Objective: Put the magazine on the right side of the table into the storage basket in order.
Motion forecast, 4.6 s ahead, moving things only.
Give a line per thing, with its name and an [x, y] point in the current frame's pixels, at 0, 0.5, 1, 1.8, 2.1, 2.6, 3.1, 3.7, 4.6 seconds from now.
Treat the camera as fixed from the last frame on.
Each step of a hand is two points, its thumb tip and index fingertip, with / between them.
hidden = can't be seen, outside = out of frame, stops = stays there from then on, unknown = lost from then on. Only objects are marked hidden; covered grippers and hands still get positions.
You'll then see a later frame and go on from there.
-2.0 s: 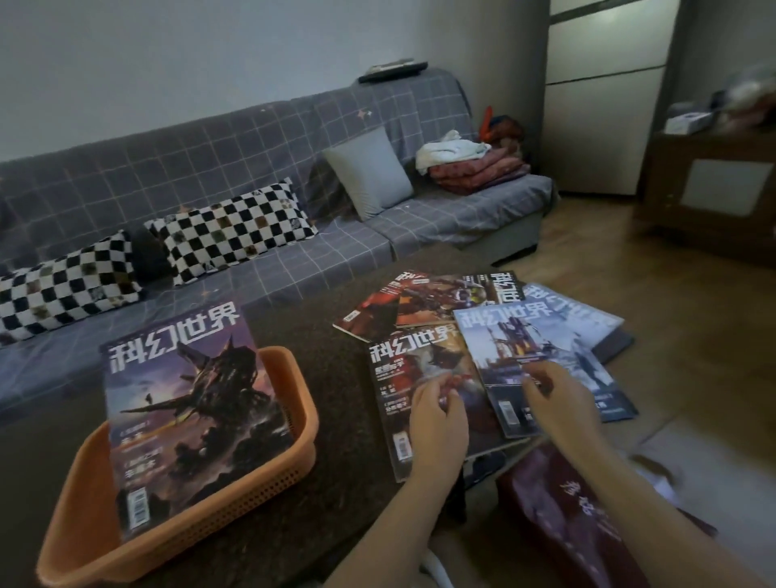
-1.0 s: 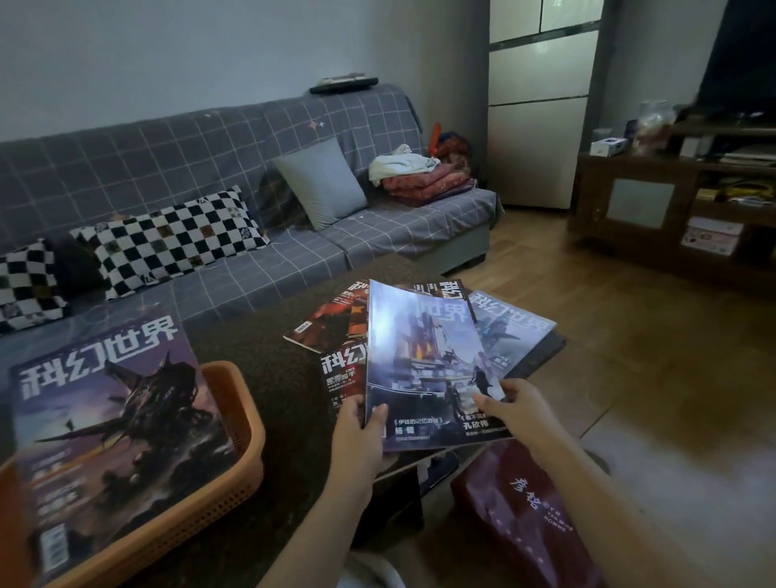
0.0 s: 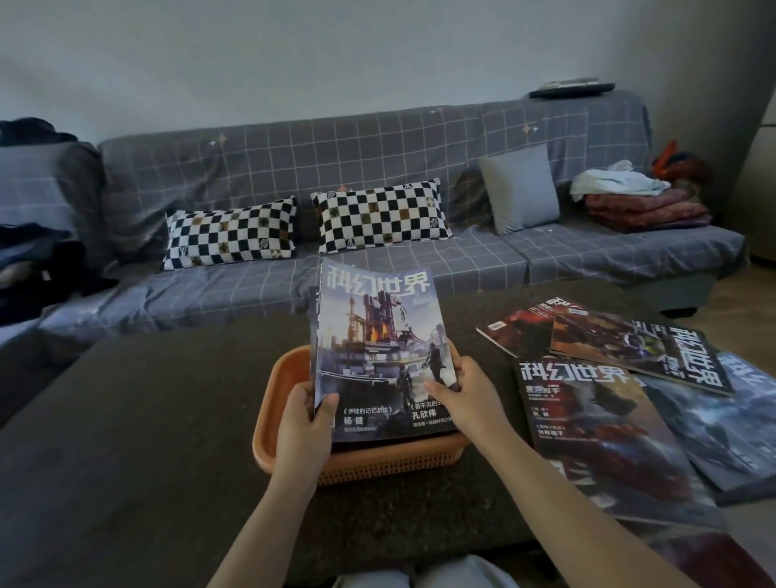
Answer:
lavender magazine with futuristic city cover: [383, 352] [377, 361] [377, 362] [368, 319] [362, 337] [365, 344] stops
left hand: [330, 390]/[329, 385] [328, 407]/[308, 391] [333, 365]/[328, 377] [326, 327]/[315, 304] [328, 341]/[315, 315] [336, 335]/[315, 313] [333, 330]/[318, 314] [336, 339]/[312, 313] [342, 346]/[318, 321]
right hand: [423, 378]/[437, 358] [423, 391]/[436, 356] [412, 343]/[416, 351] [401, 301]/[399, 285] [396, 323]/[399, 290] [387, 332]/[395, 303] [393, 324]/[396, 307] [383, 350]/[388, 322] [379, 366]/[391, 322]

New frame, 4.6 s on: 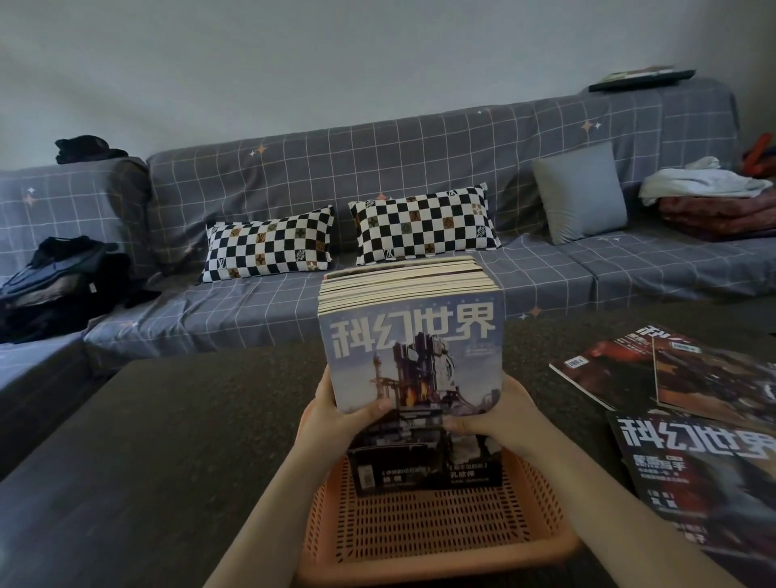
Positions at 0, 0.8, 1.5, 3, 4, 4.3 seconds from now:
orange-brown magazine with red creature cover: [709, 491] [709, 491] [709, 491] [636, 428] [419, 372] [418, 387]
left hand: [394, 404]/[361, 361] [383, 419]/[330, 393] [532, 501]/[529, 477] [663, 555]/[680, 529] [359, 429]/[348, 421] [355, 441]/[343, 441]
right hand: [440, 428]/[451, 364] [447, 439]/[478, 386] [603, 523]/[597, 486] outside [482, 416]/[492, 381] [479, 423]/[490, 384]

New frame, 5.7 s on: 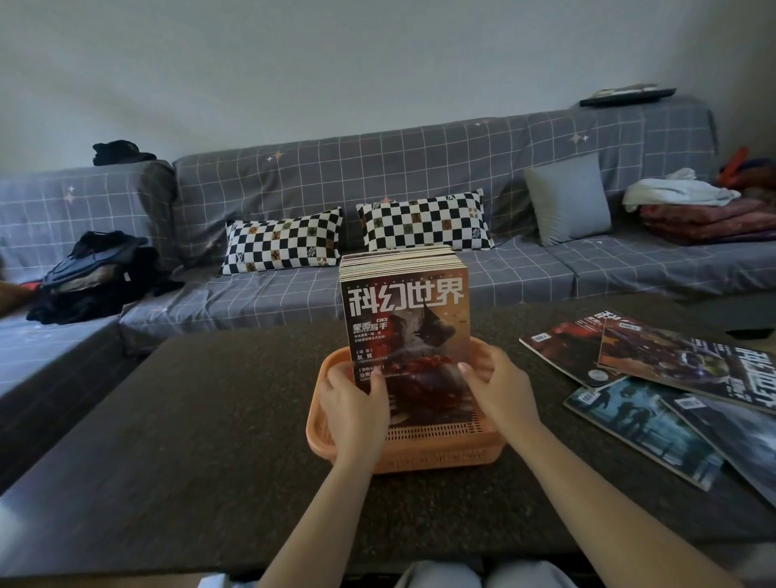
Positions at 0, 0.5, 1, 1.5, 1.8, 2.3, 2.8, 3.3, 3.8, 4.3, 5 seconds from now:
stack of magazines with purple spaceship cover: [405, 336] [388, 328] [388, 328] [388, 328] [388, 328] [388, 328] [388, 328] [388, 328] [388, 328] [408, 337] [408, 338]
dark orange magazine with armored robot cover: [691, 361] [691, 361] [691, 361] [694, 374] [689, 403] [658, 429] [575, 386] [450, 333] [411, 352] stops
left hand: [374, 367]/[346, 361] [546, 362]/[534, 353] [634, 355]/[616, 346] [644, 360]/[619, 360] [661, 407]/[638, 404] [601, 413]/[580, 410] [507, 392]/[506, 381] [390, 341]/[388, 333] [368, 376]/[361, 375] [366, 375]/[355, 375] [359, 371]/[359, 363]
right hand: [456, 364]/[473, 336] [604, 367]/[606, 356] [697, 385]/[710, 380] [709, 392]/[746, 395] [700, 419]/[719, 432] [718, 452]/[737, 424] [662, 419]/[647, 379] [507, 363]/[504, 324] [455, 364]/[464, 340] [456, 362]/[469, 337] [455, 363]/[461, 335]

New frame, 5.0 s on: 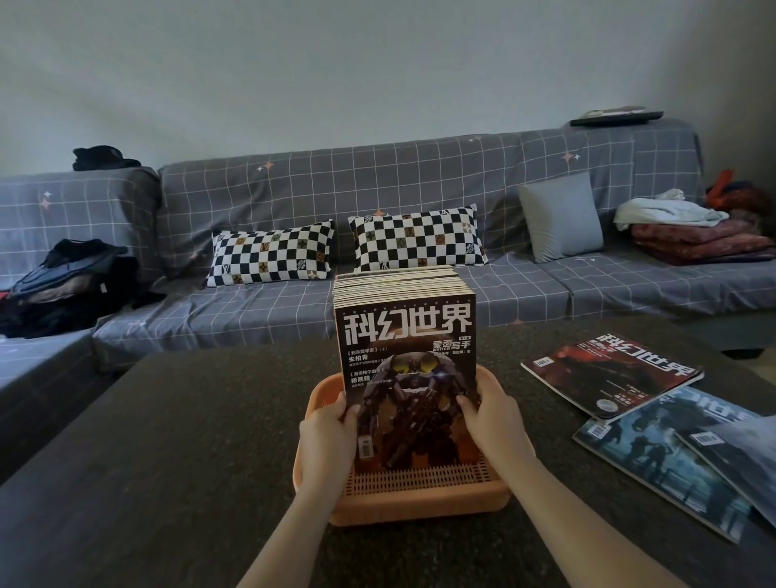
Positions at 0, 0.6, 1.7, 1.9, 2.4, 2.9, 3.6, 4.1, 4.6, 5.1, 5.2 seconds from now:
stack of magazines with purple spaceship cover: [405, 364] [408, 363] [378, 353] [378, 353] [378, 353] [378, 353] [378, 353] [378, 353] [378, 353] [410, 364] [410, 363]
dark orange magazine with armored robot cover: [409, 384] [411, 384] [392, 380] [392, 380] [392, 380] [392, 380] [392, 380] [392, 380] hidden hidden hidden
red magazine with dark figure cover: [610, 373] [610, 373] [610, 373] [610, 373] [615, 372] [599, 387] [571, 352] [440, 359] [415, 381] stops
left hand: [352, 403]/[352, 394] [368, 423]/[366, 430] [570, 401]/[575, 406] [598, 387]/[591, 391] [581, 372]/[544, 352] [560, 383]/[531, 368] [511, 378]/[492, 374] [377, 397]/[371, 383] [365, 427]/[358, 421] [354, 414]/[355, 412] [352, 412]/[362, 416]
right hand: [457, 394]/[463, 363] [446, 401]/[460, 365] [625, 424]/[631, 405] [641, 427]/[652, 415] [614, 398]/[635, 401] [627, 429]/[644, 427] [629, 428]/[622, 420] [497, 401]/[503, 389] [465, 410]/[474, 381] [462, 407]/[474, 375] [457, 409]/[468, 375]

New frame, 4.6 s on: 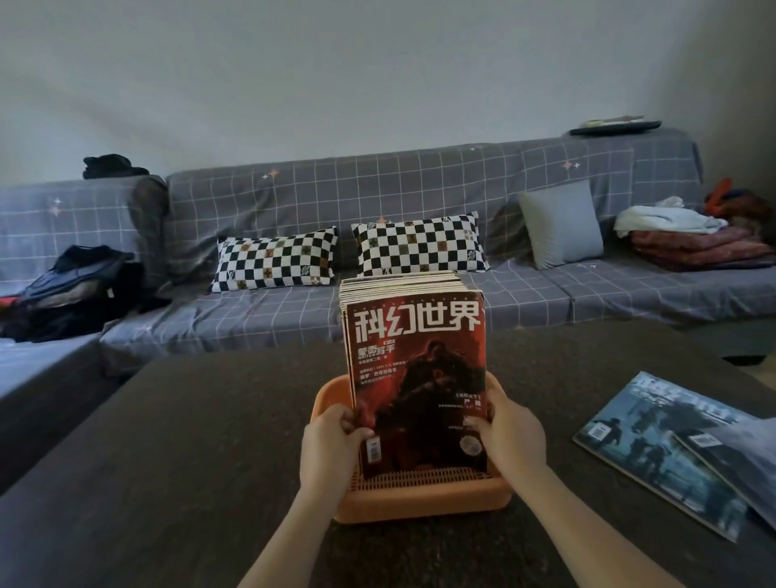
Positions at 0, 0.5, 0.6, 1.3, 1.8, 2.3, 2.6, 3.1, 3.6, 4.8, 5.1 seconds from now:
stack of magazines with purple spaceship cover: [412, 364] [413, 367] [413, 366] [410, 367] [392, 371] [392, 371] [392, 371] [392, 371] [392, 371] [412, 367] [412, 366]
red magazine with dark figure cover: [418, 383] [418, 388] [418, 388] [414, 388] [397, 392] [397, 392] [397, 392] [397, 392] [397, 392] hidden hidden
pale grey-blue magazine with spacecraft cover: [742, 461] [742, 461] [742, 461] [742, 461] [742, 461] [742, 461] outside outside [623, 393] [417, 389] [417, 387]
left hand: [370, 426]/[363, 421] [359, 414]/[360, 412] [357, 413]/[367, 415] [362, 408]/[340, 414] [559, 430]/[552, 418] [730, 468]/[708, 450] [742, 452]/[687, 413] [714, 483]/[684, 461] [542, 421]/[529, 403] [362, 418]/[359, 419] [359, 416]/[354, 412]
right hand: [467, 410]/[476, 383] [464, 407]/[476, 376] [460, 409]/[470, 377] [461, 409]/[473, 373] [621, 453]/[623, 436] outside outside outside [693, 465]/[688, 446] [466, 410]/[475, 373] [467, 411]/[481, 371]

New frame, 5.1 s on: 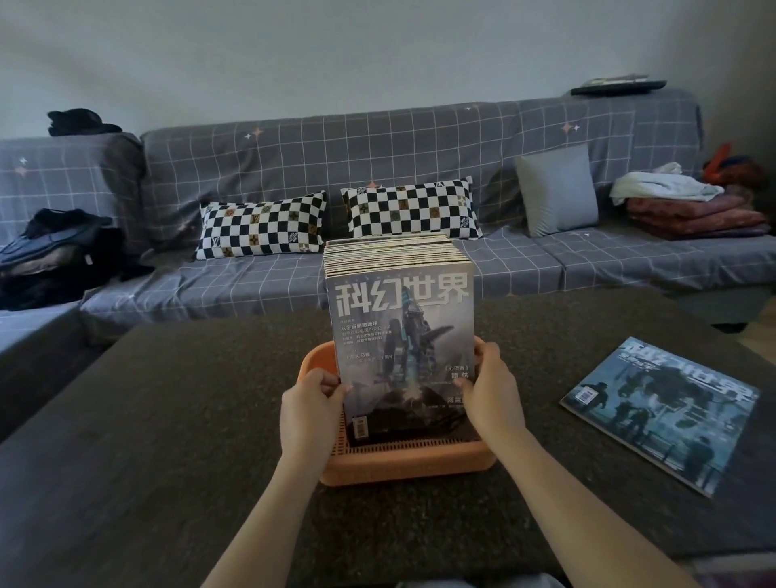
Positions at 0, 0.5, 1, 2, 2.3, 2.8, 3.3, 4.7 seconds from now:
pale grey-blue magazine with spacecraft cover: [406, 353] [407, 353] [389, 349] [389, 349] [389, 349] [389, 349] hidden hidden
teal magazine with robot and silhouettes cover: [663, 407] [663, 407] [663, 407] [681, 423] [690, 394] [522, 345] [411, 336] [403, 361]
left hand: [346, 382]/[341, 378] [347, 375]/[335, 368] [506, 372]/[502, 365] [637, 400]/[624, 392] [617, 385]/[608, 381] [432, 348]/[439, 347] [360, 363]/[354, 354] [361, 371]/[347, 348]
right hand: [456, 376]/[471, 336] [449, 376]/[466, 331] [570, 390]/[579, 368] [722, 464]/[754, 460] [742, 441]/[734, 436] [573, 375]/[579, 360] [462, 357]/[470, 344] [442, 361]/[448, 341]

